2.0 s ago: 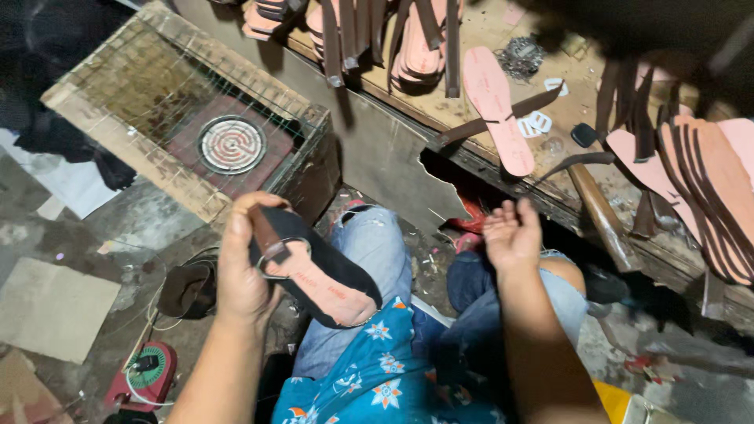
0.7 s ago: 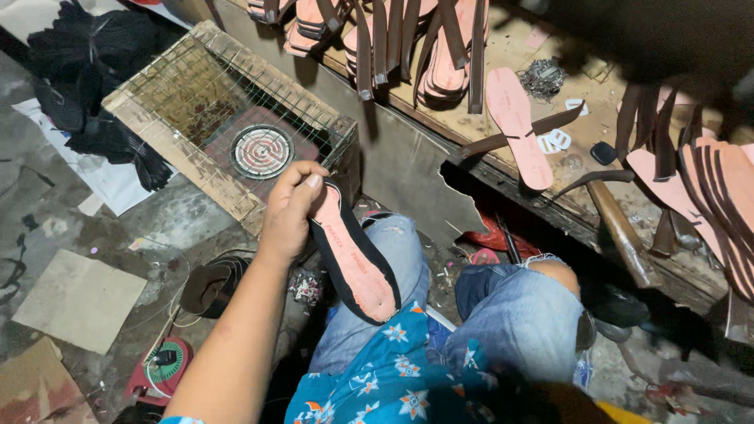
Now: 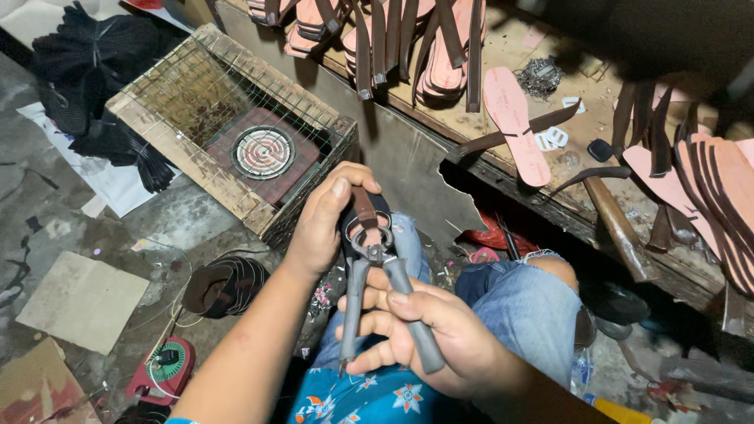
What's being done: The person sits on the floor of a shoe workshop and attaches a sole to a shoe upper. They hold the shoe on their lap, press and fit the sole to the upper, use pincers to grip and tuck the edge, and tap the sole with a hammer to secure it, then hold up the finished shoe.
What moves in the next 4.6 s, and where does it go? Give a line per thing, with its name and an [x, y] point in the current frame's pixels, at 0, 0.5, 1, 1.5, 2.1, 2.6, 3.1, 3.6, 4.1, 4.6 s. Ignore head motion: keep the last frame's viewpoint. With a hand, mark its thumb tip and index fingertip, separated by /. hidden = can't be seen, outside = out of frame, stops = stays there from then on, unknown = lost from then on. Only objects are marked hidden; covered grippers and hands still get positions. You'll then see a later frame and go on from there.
black shoe on a last with pink insole: [366, 233] [369, 231] [372, 230] [373, 234] [370, 259] [393, 280] [405, 309] [412, 297] [409, 251] [406, 291]
metal pincers with grey handles: [378, 283] [383, 279] [384, 281] [384, 279] [493, 218] [555, 176] [474, 269] [466, 260] [509, 256] [487, 246]
left hand: [338, 180]/[372, 193] [349, 187]/[377, 198] [355, 193]/[380, 205] [361, 198]/[379, 208] [366, 240]/[360, 194] [411, 321]/[381, 222] [413, 337]/[414, 253] [410, 312]/[414, 236] [390, 264]/[408, 236] [391, 249]/[444, 263]
right hand: [393, 294]/[352, 284] [407, 284]/[351, 279] [408, 293]/[352, 283] [380, 300]/[359, 290] [483, 235]/[469, 228] [540, 183]/[534, 174] [444, 326]/[426, 248] [433, 308]/[442, 247] [475, 262]/[478, 233] [456, 251]/[461, 227]

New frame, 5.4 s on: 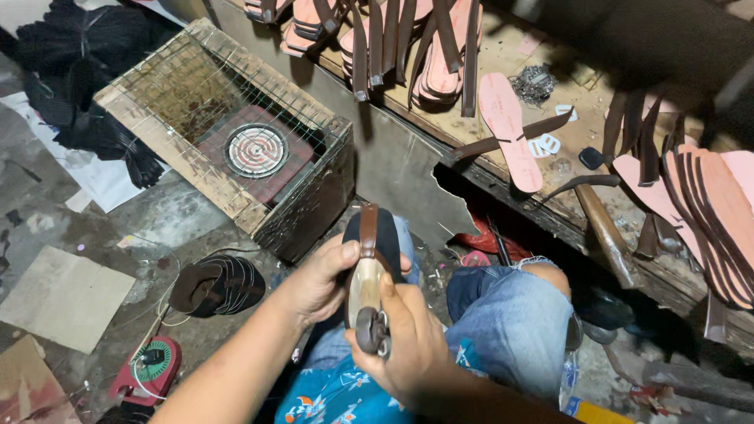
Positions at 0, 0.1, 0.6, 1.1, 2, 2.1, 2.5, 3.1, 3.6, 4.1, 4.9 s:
black shoe on a last with pink insole: [370, 265] [367, 274] [348, 252] [368, 250] [376, 257] [383, 263] [404, 274] [395, 283] [393, 305] [386, 304] [372, 308]
metal pincers with grey handles: [373, 331] [365, 350] [363, 296] [434, 257] [425, 306] [424, 310] [450, 319] [436, 327] [425, 340] [414, 340] [402, 326]
left hand: [353, 246]/[392, 248] [352, 259]/[387, 256] [322, 215]/[363, 226] [335, 247]/[351, 213] [372, 191]/[376, 203] [385, 203]/[385, 212] [404, 233]/[399, 238] [387, 245]/[383, 253] [404, 313]/[394, 259] [387, 315]/[391, 267] [379, 314]/[382, 276]
right hand: [350, 342]/[385, 277] [347, 346]/[382, 293] [340, 320]/[366, 263] [404, 261]/[410, 239] [419, 334]/[405, 286] [418, 340]/[405, 280] [443, 350]/[439, 305] [431, 348]/[445, 325] [423, 362]/[438, 343] [401, 374]/[393, 344] [398, 352]/[406, 321]

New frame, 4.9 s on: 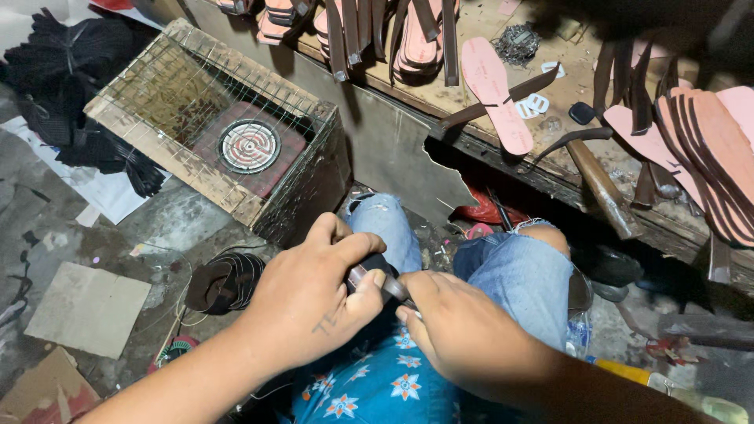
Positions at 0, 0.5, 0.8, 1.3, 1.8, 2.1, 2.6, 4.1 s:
black shoe on a last with pink insole: [370, 280] [363, 279] [361, 280] [356, 274] [350, 272] [348, 272] [338, 269] [448, 248]
metal pincers with grey handles: [403, 297] [394, 296] [386, 299] [386, 304] [372, 300] [375, 313] [353, 296] hidden
hammer with wooden handle: [594, 175] [594, 175] [594, 175] [594, 175] [594, 175] [594, 175] [594, 175] [506, 239]
left hand: [376, 285]/[377, 249] [363, 288]/[366, 254] [362, 287]/[364, 256] [350, 287]/[351, 253] [344, 284]/[341, 254] [341, 282]/[336, 252] [323, 276]/[321, 249] [410, 272]/[403, 217]
right hand: [402, 322]/[407, 292] [392, 320]/[407, 295] [382, 321]/[403, 297] [371, 327]/[386, 308] [359, 323]/[377, 307] [354, 327]/[358, 316] [344, 325]/[359, 310] [515, 271]/[514, 262]

